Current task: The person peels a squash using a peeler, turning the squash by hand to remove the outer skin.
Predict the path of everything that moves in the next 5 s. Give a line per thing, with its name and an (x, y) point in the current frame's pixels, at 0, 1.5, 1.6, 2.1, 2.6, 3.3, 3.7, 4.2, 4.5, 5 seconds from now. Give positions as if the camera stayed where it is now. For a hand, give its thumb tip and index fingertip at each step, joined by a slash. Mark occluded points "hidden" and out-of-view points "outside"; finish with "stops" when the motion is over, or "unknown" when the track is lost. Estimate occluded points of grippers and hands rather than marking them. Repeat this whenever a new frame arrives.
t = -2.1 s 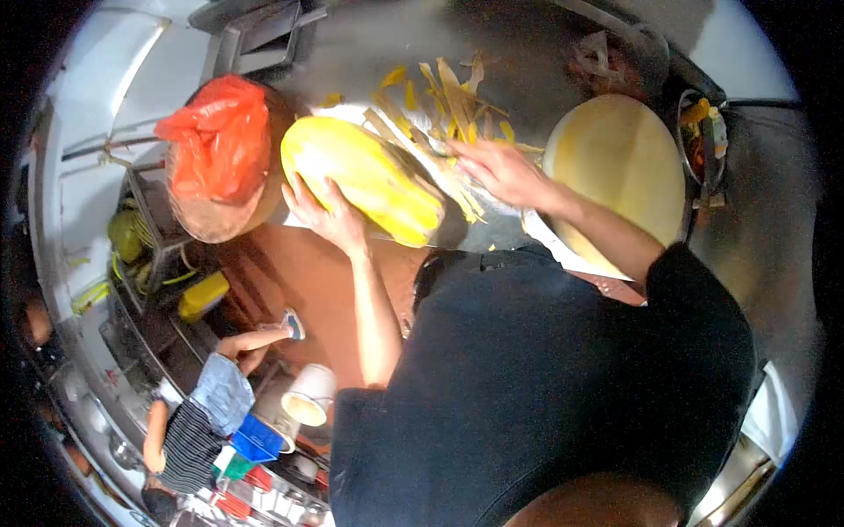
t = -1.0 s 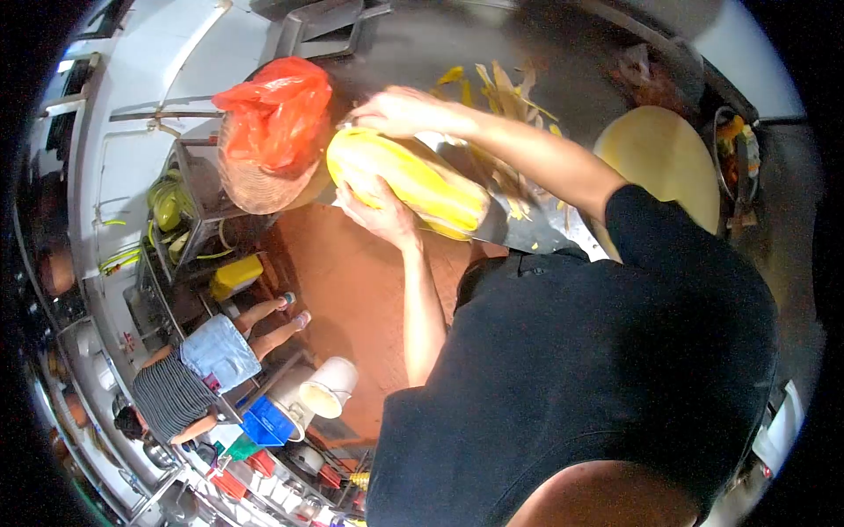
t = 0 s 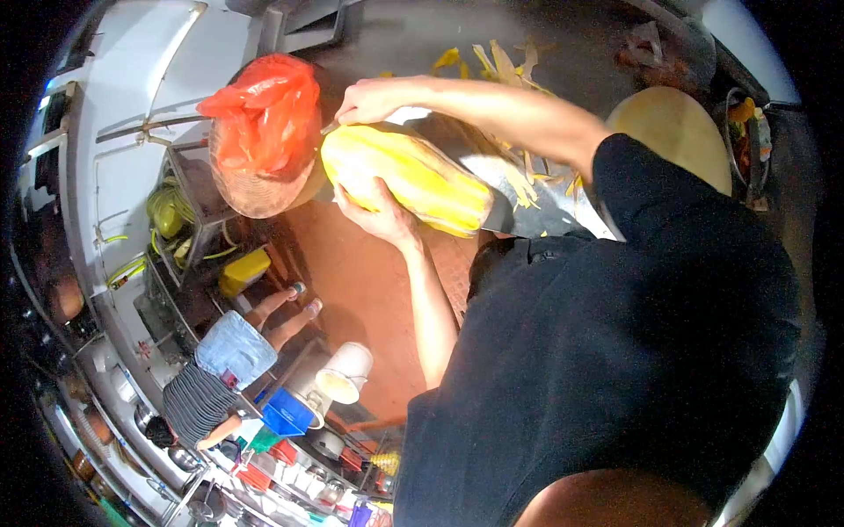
metal vegetable peeler: (332, 125) (333, 138) (347, 139) (466, 149) (405, 142) (357, 121) (520, 208) (368, 123) (516, 194) (438, 111)
left hand: (375, 177)/(337, 183) (388, 188)/(356, 185) (383, 189)/(354, 186) (392, 182)/(354, 187) (391, 181)/(354, 188) (398, 177)/(354, 184) (397, 180)/(354, 182) (394, 186)/(354, 182) (399, 188)/(357, 185) (394, 202)/(361, 199)
right hand: (340, 124)/(337, 127) (339, 135)/(337, 130) (357, 148)/(349, 144) (476, 158)/(467, 145) (433, 165)/(417, 149) (369, 122)/(363, 120) (535, 215)/(522, 198) (381, 126)/(368, 119) (528, 205)/(515, 184) (441, 119)/(437, 108)

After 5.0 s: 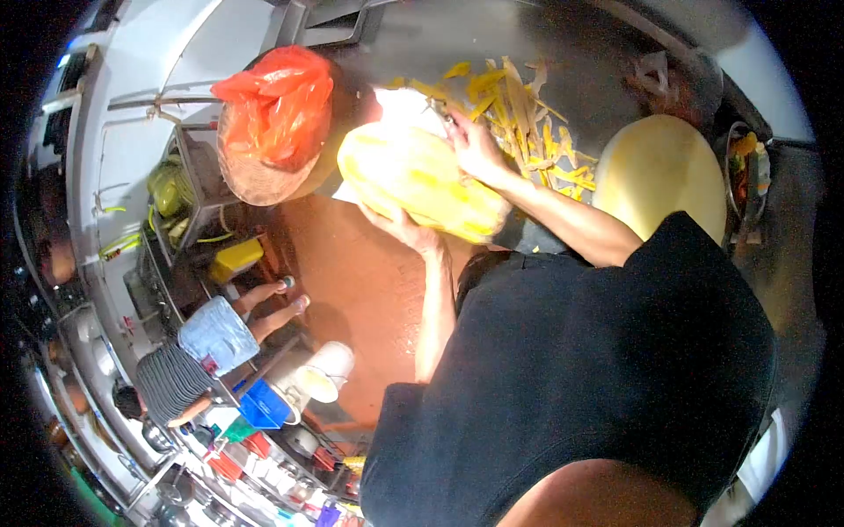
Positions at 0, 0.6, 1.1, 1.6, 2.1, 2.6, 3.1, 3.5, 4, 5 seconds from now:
large yellow squash: (419, 180) (429, 173) (431, 178) (421, 175) (422, 183) (439, 181) (415, 159) (408, 164) stops
metal vegetable peeler: (446, 119) (404, 119) (416, 118) (498, 194) (343, 132) (501, 213) (496, 200) (354, 109) (465, 164) (494, 205)
left hand: (394, 201)/(362, 196) (426, 170)/(381, 164) (420, 181)/(378, 173) (418, 185)/(376, 177) (410, 196)/(369, 186) (414, 203)/(387, 184) (396, 172)/(361, 172) (393, 176)/(359, 174) (393, 178)/(362, 175) (403, 180)/(364, 177)
right hand: (448, 127)/(445, 116) (420, 129)/(403, 117) (431, 129)/(417, 115) (512, 212)/(500, 189) (353, 125)/(350, 125) (513, 227)/(502, 200) (515, 217)/(501, 193) (352, 106)/(367, 104) (485, 190)/(473, 164) (506, 214)/(494, 189)

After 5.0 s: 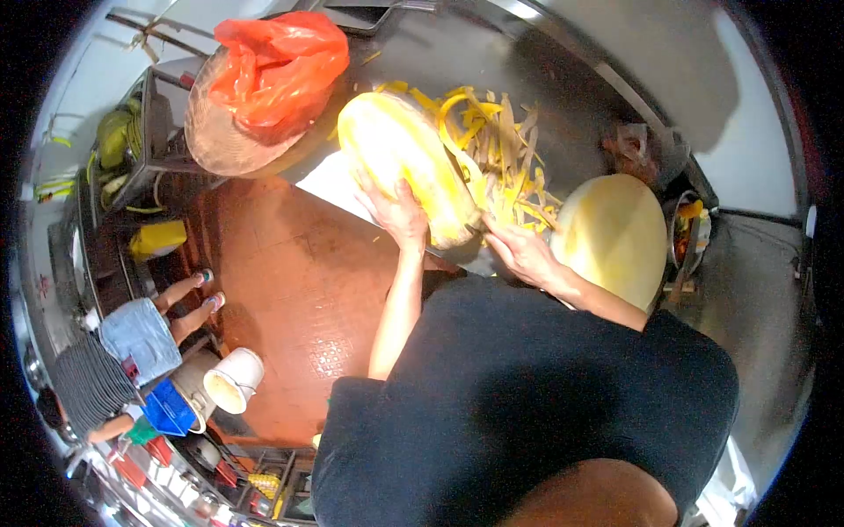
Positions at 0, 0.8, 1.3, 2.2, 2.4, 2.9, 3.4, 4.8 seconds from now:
large yellow squash: (406, 165) (413, 167) (424, 167) (396, 174) (388, 168) (416, 166) (421, 163) (412, 160)
metal vegetable peeler: (480, 225) (468, 195) (361, 95) (344, 104) (404, 125) (405, 98) (470, 201) (454, 180)
left hand: (399, 181)/(358, 168) (412, 180)/(354, 169) (428, 170)/(363, 153) (386, 183)/(351, 168) (390, 181)/(354, 167) (419, 173)/(361, 159) (412, 177)/(357, 163) (409, 176)/(351, 164)
right hand: (490, 236)/(483, 210) (481, 215)/(471, 193) (371, 94)/(364, 96) (348, 102)/(355, 102) (412, 144)/(408, 128) (425, 111)/(419, 104) (483, 221)/(476, 203) (464, 207)/(458, 182)

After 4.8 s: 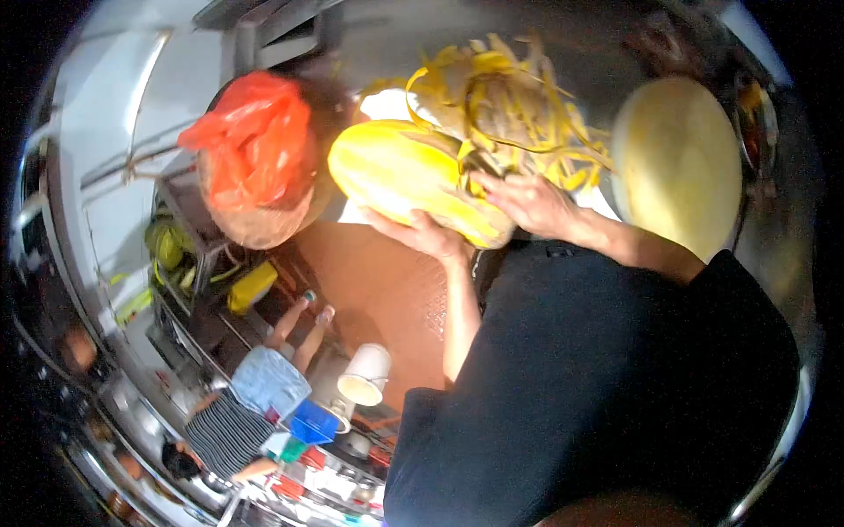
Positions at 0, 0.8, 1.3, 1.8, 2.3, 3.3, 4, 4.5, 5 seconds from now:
large yellow squash: (415, 180) (456, 182) (453, 179) (437, 184) (429, 181) (436, 177) (421, 182) (412, 190) (412, 189)
metal vegetable peeler: (472, 175) (551, 196) (553, 171) (508, 116) (486, 153) (439, 118) (521, 131) (388, 81) (403, 93)
left hand: (416, 209)/(363, 208) (439, 208)/(376, 196) (443, 150)/(416, 119) (429, 179)/(377, 161) (413, 172)/(367, 160) (425, 163)/(373, 163) (399, 187)/(358, 184) (369, 196)/(359, 172) (367, 189)/(369, 165)
right hand: (494, 201)/(477, 175) (566, 211)/(553, 190) (562, 189)/(553, 167) (521, 129)/(512, 111) (490, 162)/(480, 157) (447, 133)/(441, 136) (531, 149)/(522, 127) (393, 87)/(388, 86) (407, 101)/(408, 109)

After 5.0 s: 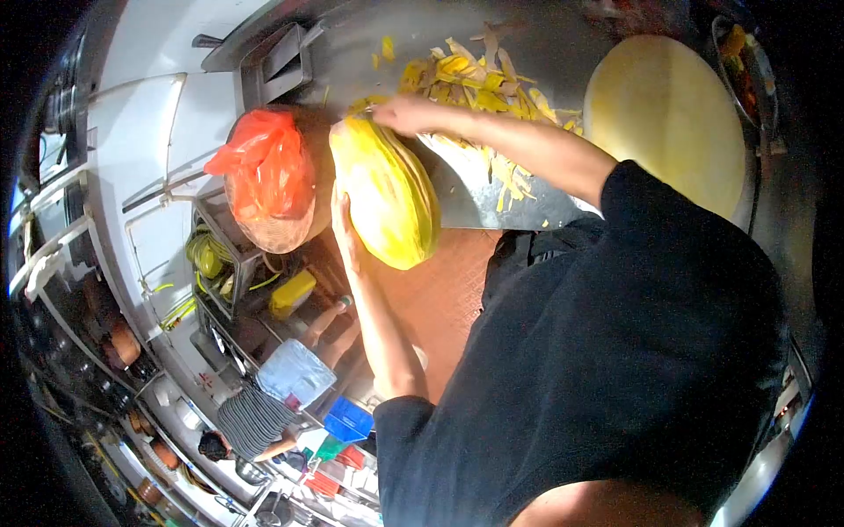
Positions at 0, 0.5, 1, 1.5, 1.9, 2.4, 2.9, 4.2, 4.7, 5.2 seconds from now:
large yellow squash: (385, 192) (385, 187) (385, 187) (388, 185) (389, 188) (414, 183) (399, 197) (400, 202) (399, 194) (406, 191)
metal vegetable peeler: (372, 111) (395, 116) (393, 136) (407, 128) (420, 123) (409, 120) (363, 154) (485, 233) (425, 166) (479, 193)
left hand: (342, 196)/(349, 176) (343, 192)/(348, 175) (340, 194)/(343, 177) (343, 192)/(354, 177) (341, 200)/(358, 180) (390, 211)/(369, 208) (403, 213)/(378, 205) (399, 225)/(382, 218) (411, 211)/(380, 216) (409, 209)/(380, 213)
right hand: (374, 117)/(380, 123) (399, 127)/(412, 132) (403, 146)/(408, 149) (419, 140)/(427, 149) (431, 131)/(425, 111) (422, 131)/(419, 108) (375, 165)/(373, 157) (492, 232)/(481, 213) (436, 170)/(429, 164) (495, 197)/(475, 174)

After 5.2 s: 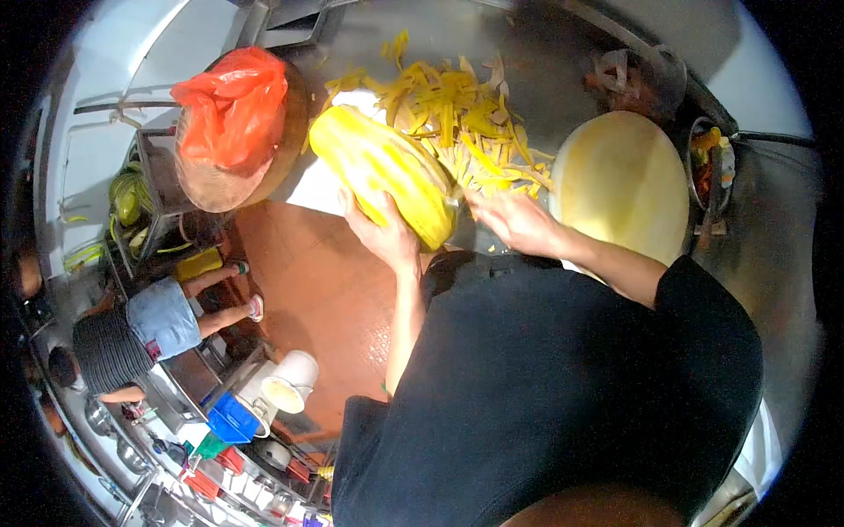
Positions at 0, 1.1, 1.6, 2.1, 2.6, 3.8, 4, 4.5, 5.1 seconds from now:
large yellow squash: (384, 175) (385, 172) (393, 172) (382, 179) (371, 178) (377, 174) (362, 184) (351, 191) (342, 200)
metal vegetable peeler: (458, 196) (345, 93) (399, 128) (479, 132) (402, 118) (494, 145) (434, 133) (323, 132) (293, 150)
left hand: (383, 193)/(347, 189) (390, 195)/(346, 183) (399, 185)/(350, 181) (374, 206)/(329, 204) (351, 201)/(330, 191) (378, 197)/(340, 183) (350, 202)/(318, 187) (330, 216)/(315, 203) (335, 221)/(314, 215)
right hand: (473, 204)/(459, 178) (349, 99)/(349, 100) (425, 143)/(416, 131) (488, 140)/(482, 133) (410, 132)/(416, 115) (505, 163)/(502, 145) (448, 143)/(444, 126) (323, 147)/(337, 141) (294, 151)/(310, 146)

